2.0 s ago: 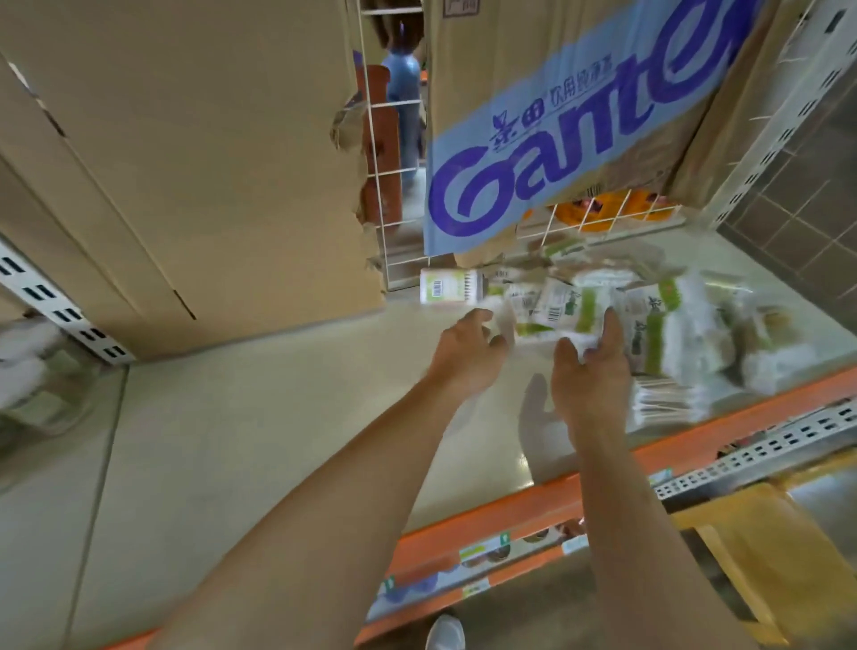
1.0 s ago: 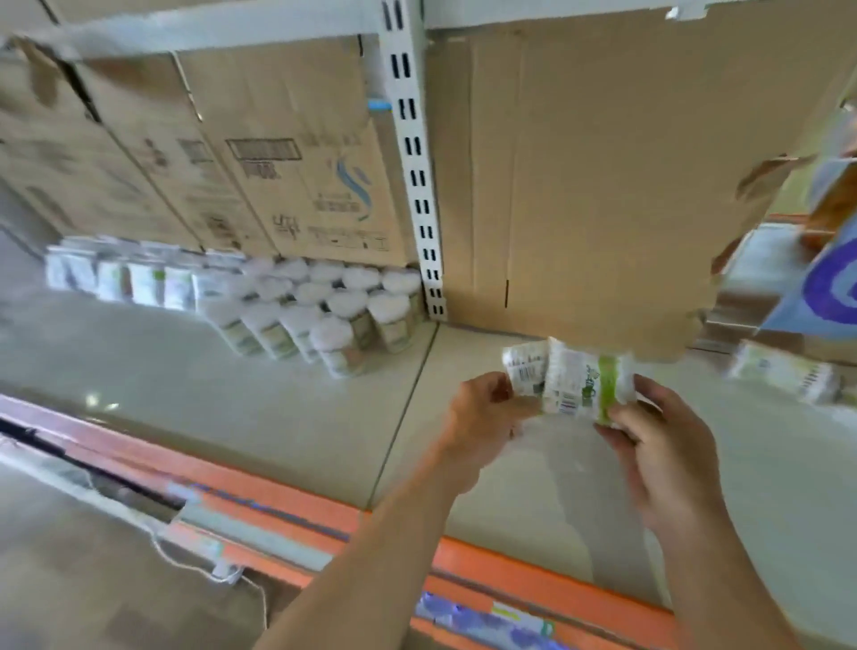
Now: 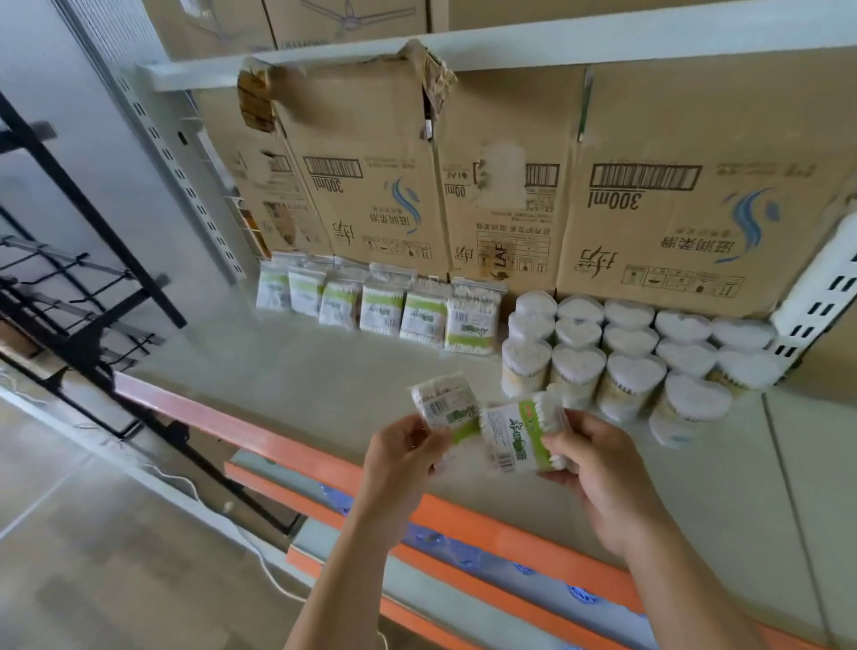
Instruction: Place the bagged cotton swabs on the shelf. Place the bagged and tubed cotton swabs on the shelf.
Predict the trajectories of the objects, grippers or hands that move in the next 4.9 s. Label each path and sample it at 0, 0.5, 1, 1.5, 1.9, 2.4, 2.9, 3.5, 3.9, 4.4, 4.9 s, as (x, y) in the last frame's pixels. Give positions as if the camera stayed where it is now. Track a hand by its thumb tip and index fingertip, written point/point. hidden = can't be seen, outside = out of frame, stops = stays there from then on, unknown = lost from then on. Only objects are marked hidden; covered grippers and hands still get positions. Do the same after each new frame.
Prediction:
green-labelled bag of cotton swabs: (447, 407) (381, 373) (338, 356) (344, 353) (357, 334) (370, 330) (348, 337) (377, 318) (377, 320) (366, 318) (366, 318)
green-labelled bag of cotton swabs: (525, 434) (437, 385) (393, 374) (396, 362) (408, 337) (414, 329) stops
left hand: (451, 431)/(459, 429) (385, 398)/(392, 385) (336, 375)/(324, 377) (326, 350)/(334, 353) (340, 331)/(343, 322) (349, 327)/(355, 327) (330, 319)/(352, 315) (354, 317)/(352, 308) (355, 309)/(350, 285) (341, 351)/(355, 315) (418, 430)/(444, 379)
right hand: (538, 438)/(530, 422) (451, 378)/(450, 359) (405, 370)/(404, 366) (403, 359)/(406, 360) (413, 319)/(424, 310) (423, 312)/(438, 291) (351, 318)/(369, 292) (376, 341)/(379, 345) (405, 343)/(402, 341) (383, 362)/(419, 326) (515, 457)/(573, 438)

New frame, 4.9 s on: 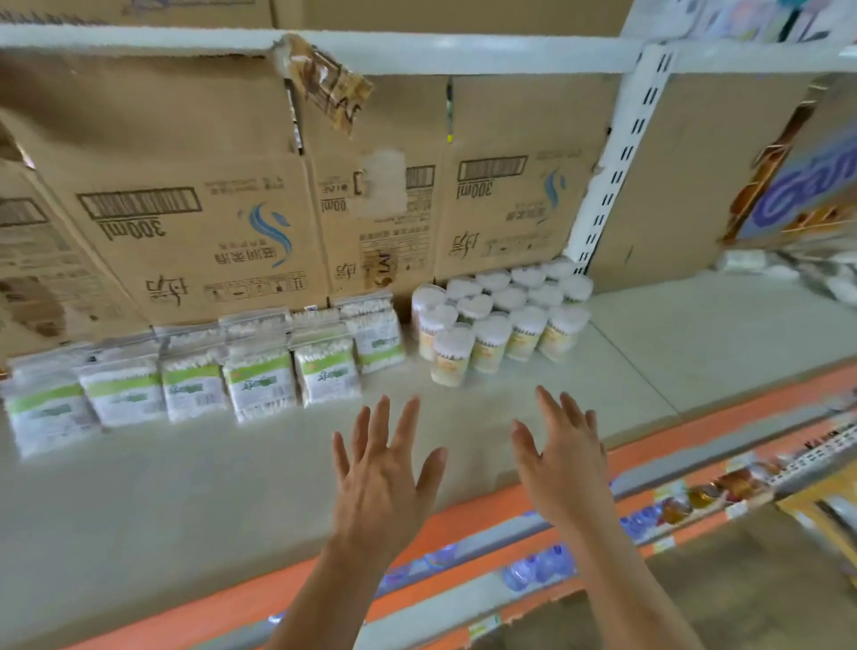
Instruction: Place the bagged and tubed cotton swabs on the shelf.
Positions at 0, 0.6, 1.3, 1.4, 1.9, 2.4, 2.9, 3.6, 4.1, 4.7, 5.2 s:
heart-shaped tub of cotton swabs: hidden outside outside outside outside outside outside outside outside outside (764, 479)
green-labelled bag of cotton swabs: hidden outside outside outside outside outside outside outside outside (788, 385) (709, 402)
left hand: (442, 450)/(413, 394) (782, 415)/(732, 371) outside outside outside outside outside outside outside outside/(834, 437) (771, 467)/(735, 461)
right hand: (519, 421)/(542, 382) (847, 430)/outside outside outside outside outside outside outside outside outside/(852, 354) (774, 397)/(767, 374)

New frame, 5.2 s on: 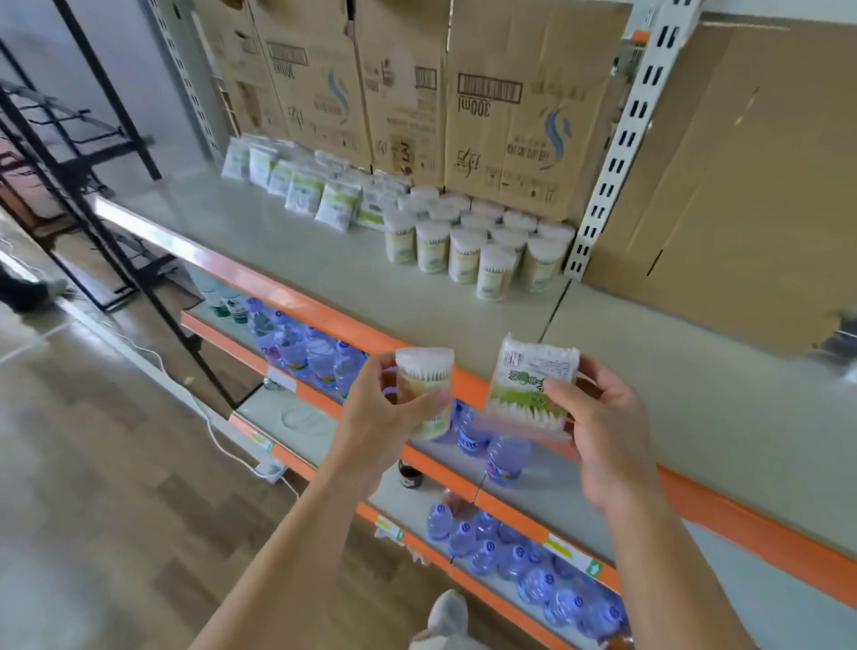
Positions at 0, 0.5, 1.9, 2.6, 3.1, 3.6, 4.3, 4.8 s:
heart-shaped tub of cotton swabs: (426, 391) (426, 295) (522, 287) (522, 287) (522, 287) (522, 287) (522, 287) (506, 276)
green-labelled bag of cotton swabs: (532, 386) (507, 306) (560, 309) (386, 243) (338, 223) (367, 214) stops
left hand: (444, 394)/(416, 361) (440, 308)/(424, 273) (532, 280)/(534, 298) (364, 236)/(371, 236) (324, 212)/(323, 202) (359, 201)/(361, 189) (353, 209)/(354, 209) (429, 210)/(435, 205)
right hand: (543, 385)/(547, 355) (511, 295)/(515, 275) (568, 297)/(571, 285) (401, 244)/(408, 239) (329, 246)/(331, 256) (343, 229)/(359, 214) (346, 208)/(355, 193) (502, 236)/(527, 230)

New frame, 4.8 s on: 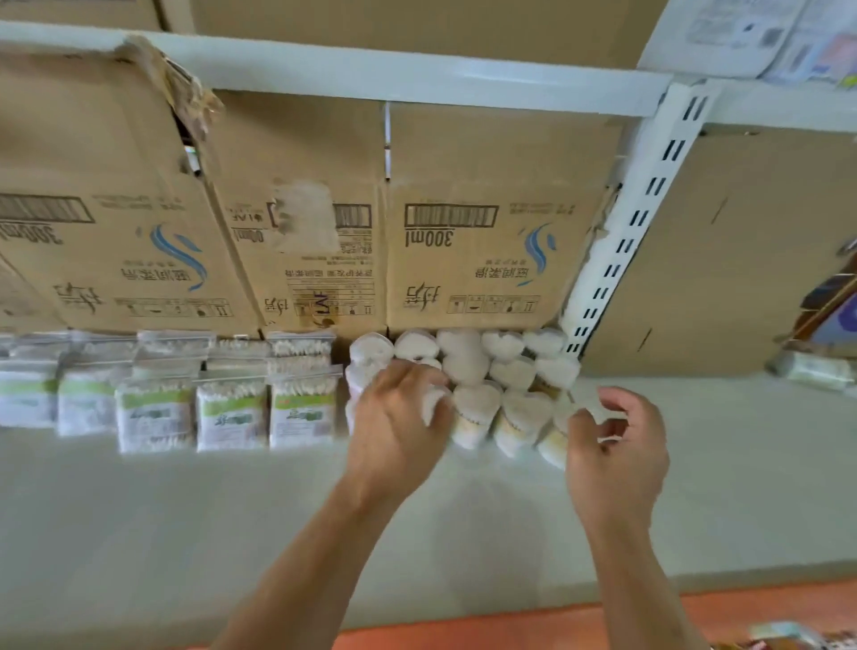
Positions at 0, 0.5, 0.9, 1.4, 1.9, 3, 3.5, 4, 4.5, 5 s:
heart-shaped tub of cotton swabs: (562, 436) (568, 427) (564, 413) stops
heart-shaped tub of cotton swabs: hidden hidden hidden hidden outside outside outside outside outside (822, 634)
left hand: (440, 398)/(440, 384) (546, 437)/(549, 414) (534, 432)/(550, 407) (578, 436)/(589, 402) (734, 475)/(700, 440) outside outside outside outside outside
right hand: (584, 415)/(595, 388) (572, 444)/(591, 409) (566, 427)/(578, 391) (625, 444)/(637, 405) (856, 515)/outside outside outside outside outside (829, 610)/(813, 567)

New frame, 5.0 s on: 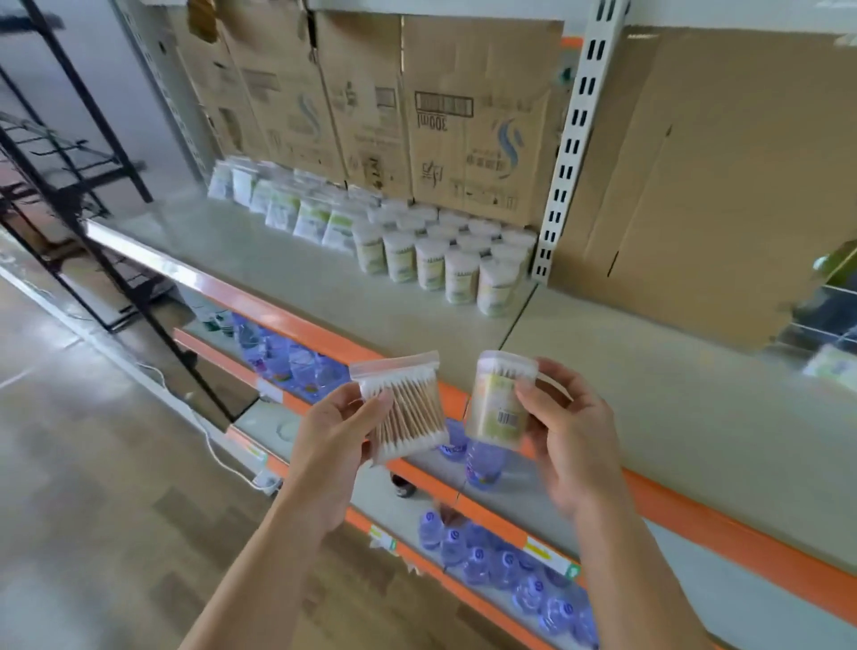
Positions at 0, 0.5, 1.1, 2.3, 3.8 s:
clear bag of wooden cotton swabs: (403, 409) (338, 327) (329, 278) (323, 249) (291, 221)
heart-shaped tub of cotton swabs: (501, 399) (415, 320) (370, 282) (339, 255) (368, 262)
left hand: (386, 394)/(394, 390) (325, 314)/(333, 311) (328, 262)/(319, 271) (317, 242)/(301, 244) (285, 213)/(284, 205)
right hand: (513, 386)/(526, 365) (419, 307)/(432, 289) (371, 271)/(382, 252) (320, 251)/(349, 237) (287, 225)/(294, 215)

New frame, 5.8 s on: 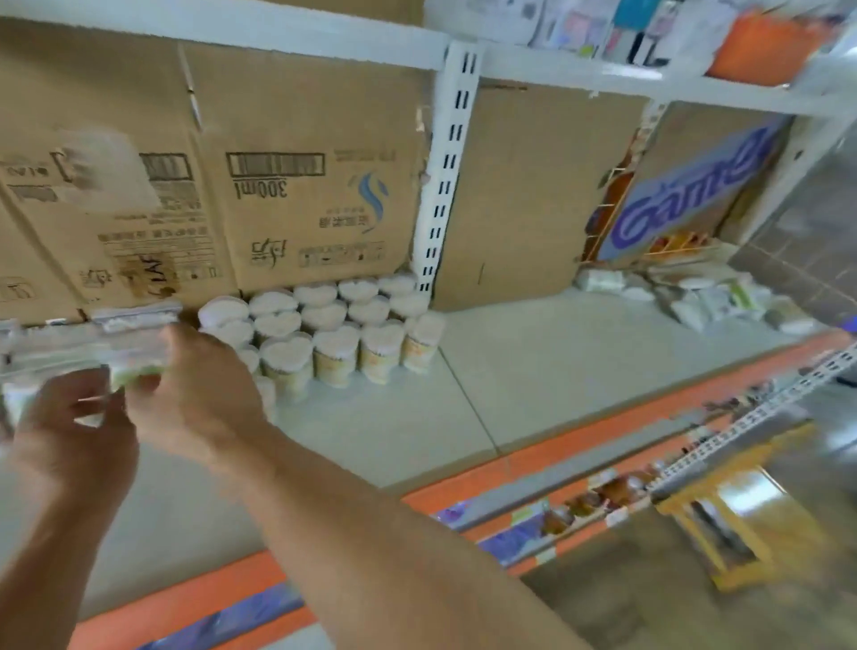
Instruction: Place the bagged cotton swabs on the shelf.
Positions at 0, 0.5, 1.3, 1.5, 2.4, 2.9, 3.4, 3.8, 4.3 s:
green-labelled bag of cotton swabs: hidden (692, 308) (692, 308) (692, 308) (696, 314) (683, 330) (612, 358) (528, 450) (348, 516)
green-labelled bag of cotton swabs: hidden (727, 299) (727, 299) (727, 299) (733, 298) (708, 310) (647, 340) (556, 405) (409, 454)

